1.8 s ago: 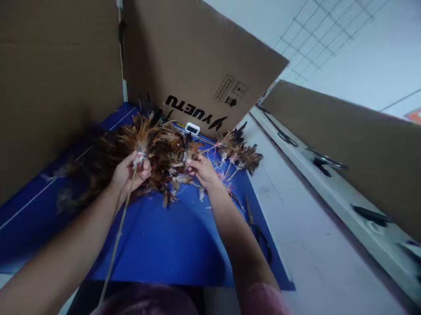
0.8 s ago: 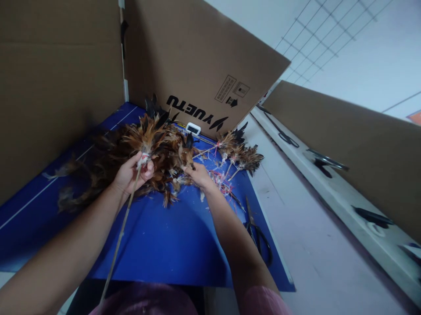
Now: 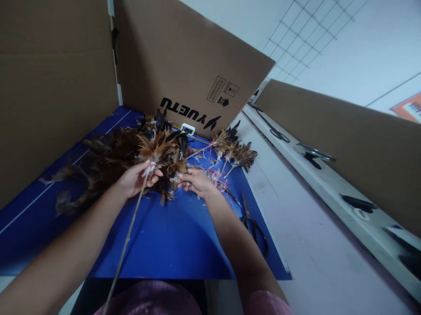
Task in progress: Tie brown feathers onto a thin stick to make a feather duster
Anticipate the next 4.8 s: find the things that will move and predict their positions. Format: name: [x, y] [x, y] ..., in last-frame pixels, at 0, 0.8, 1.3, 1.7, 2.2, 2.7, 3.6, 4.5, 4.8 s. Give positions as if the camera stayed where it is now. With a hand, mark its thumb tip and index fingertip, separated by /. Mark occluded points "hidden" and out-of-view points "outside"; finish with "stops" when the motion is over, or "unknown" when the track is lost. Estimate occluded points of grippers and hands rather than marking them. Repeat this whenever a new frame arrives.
long pink string: hidden [220, 182] [246, 170] [263, 163] [278, 136] [323, 136] [199, 229] stops
small brown feather tuft: hidden hidden hidden hidden hidden hidden [179, 187] [182, 183] [202, 174]
right hand: [175, 175]/[180, 178] [225, 176]/[227, 178] [264, 148]/[266, 151] [272, 133]/[276, 135] [300, 106]/[298, 110] [383, 69]/[393, 75] [191, 198]/[186, 201] [184, 192]/[187, 191] [192, 181]/[194, 183]

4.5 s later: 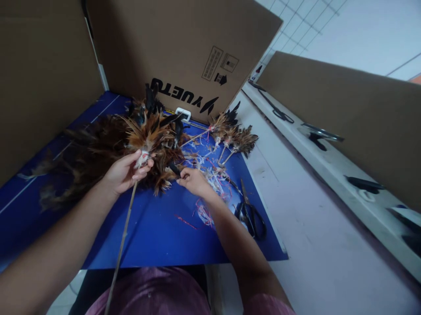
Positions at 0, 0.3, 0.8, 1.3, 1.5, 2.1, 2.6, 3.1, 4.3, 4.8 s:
thin stick with brown feather head: [141, 163] [142, 162] [148, 166] [148, 167] [148, 167] [150, 166] [149, 165] stops
small brown feather tuft: [175, 171] [195, 162] [166, 153] [155, 148] [153, 148] hidden hidden hidden hidden hidden
left hand: [141, 154]/[153, 156] [143, 154]/[153, 156] [152, 160]/[155, 162] [151, 154]/[156, 162] [153, 157]/[156, 163] [154, 158]/[158, 164] [153, 157]/[154, 164] [152, 158]/[156, 163] [151, 154]/[152, 161] [152, 155]/[153, 159]
right hand: [178, 182]/[181, 180] [184, 170]/[187, 171] [152, 156]/[156, 159] [148, 150]/[152, 154] [147, 151]/[156, 157] [148, 151]/[157, 159] [151, 175]/[154, 178] [178, 154]/[181, 155] [154, 164]/[151, 165] [157, 162]/[154, 163]

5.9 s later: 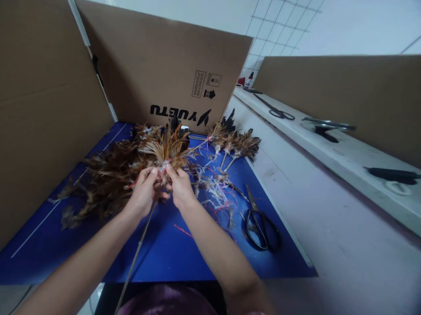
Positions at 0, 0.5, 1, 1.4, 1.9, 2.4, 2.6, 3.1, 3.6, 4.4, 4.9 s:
thin stick with brown feather head: [162, 172] [165, 174] [160, 177] [156, 179] [137, 172] [128, 170] [134, 170] [141, 173] [140, 174] [128, 169] [136, 173]
left hand: [157, 169]/[159, 166] [166, 175]/[169, 179] [163, 178]/[161, 185] [157, 179]/[161, 177] [139, 172]/[139, 170] [132, 169]/[129, 168] [137, 173]/[138, 169] [144, 176]/[147, 175] [144, 175]/[145, 175] [131, 170]/[127, 170] [139, 172]/[137, 173]
right hand: [165, 163]/[166, 169] [167, 169]/[166, 174] [161, 172]/[162, 180] [156, 172]/[158, 179] [171, 174]/[169, 174] [157, 173]/[156, 175] [141, 167]/[145, 170] [142, 169]/[150, 172] [145, 169]/[156, 170] [177, 179]/[179, 184] [174, 201]/[171, 201]

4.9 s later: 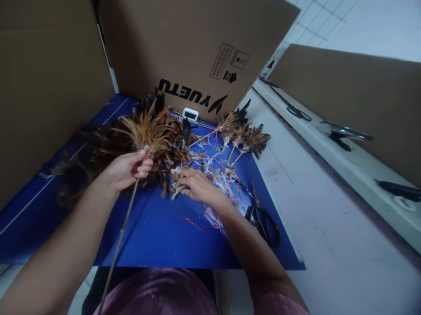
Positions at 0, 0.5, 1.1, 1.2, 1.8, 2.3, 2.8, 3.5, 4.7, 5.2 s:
thin stick with brown feather head: [144, 156] [157, 164] [163, 168] [163, 168] [161, 167] [145, 156] [122, 145] [129, 150] [159, 167] [161, 169]
brown feather tuft with red tie: hidden hidden hidden hidden hidden hidden [162, 180] [164, 169] [165, 162] [167, 166]
left hand: [148, 155]/[146, 156] [161, 163]/[161, 167] [166, 166]/[168, 169] [168, 166]/[168, 170] [167, 162]/[162, 169] [152, 150]/[148, 157] [125, 141]/[123, 146] [132, 143]/[130, 150] [171, 165]/[165, 171] [172, 170]/[166, 177]
right hand: [181, 190]/[178, 189] [175, 166]/[168, 169] [171, 163]/[169, 165] [171, 162]/[169, 162] [188, 128]/[186, 128] [179, 154]/[177, 156] [158, 176]/[159, 175] [161, 158]/[162, 160] [166, 157]/[160, 161] [167, 158]/[160, 163]

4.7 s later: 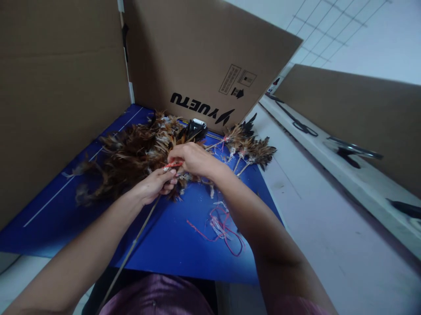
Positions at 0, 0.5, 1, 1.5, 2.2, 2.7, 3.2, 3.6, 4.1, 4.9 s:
thin stick with brown feather head: [171, 172] [172, 174] [173, 172] [175, 171] [171, 172] [192, 180] [204, 191] [203, 195] [201, 197] [194, 194]
left hand: [182, 172]/[175, 177] [183, 176]/[177, 182] [174, 171]/[176, 174] [177, 172]/[178, 175] [180, 171]/[180, 177] [205, 182]/[192, 190] [216, 194]/[210, 201] [207, 188]/[212, 198] [209, 198]/[205, 205] [199, 193]/[192, 199]
right hand: [178, 164]/[172, 167] [179, 165]/[171, 169] [176, 163]/[173, 170] [179, 164]/[173, 170] [204, 165]/[198, 167] [194, 174]/[191, 178] [205, 171]/[196, 178] [205, 175]/[194, 180] [203, 178]/[187, 184] [195, 177]/[186, 182]

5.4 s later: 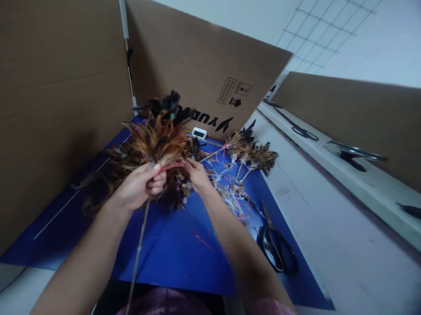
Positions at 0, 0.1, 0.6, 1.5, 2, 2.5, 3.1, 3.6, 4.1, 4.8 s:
thin stick with brown feather head: [155, 170] [143, 164] [127, 158] [156, 166] [155, 167] [155, 166] [165, 171] [185, 165] [191, 179] [186, 184]
dark brown feather tuft: hidden hidden [161, 139] [167, 148] [165, 151] [164, 151] hidden hidden hidden hidden
left hand: [166, 166]/[161, 173] [154, 160]/[148, 165] [136, 153]/[131, 157] [167, 164]/[166, 168] [167, 173]/[165, 168] [165, 162]/[164, 170] [175, 165]/[169, 174] [198, 168]/[189, 169] [198, 175]/[199, 182] [191, 183]/[190, 193]
right hand: [181, 160]/[174, 161] [173, 156]/[168, 155] [159, 147]/[155, 148] [163, 152]/[169, 156] [162, 153]/[165, 154] [161, 154]/[165, 157] [167, 166]/[167, 176] [174, 147]/[181, 146] [189, 158]/[190, 167] [182, 170]/[182, 176]

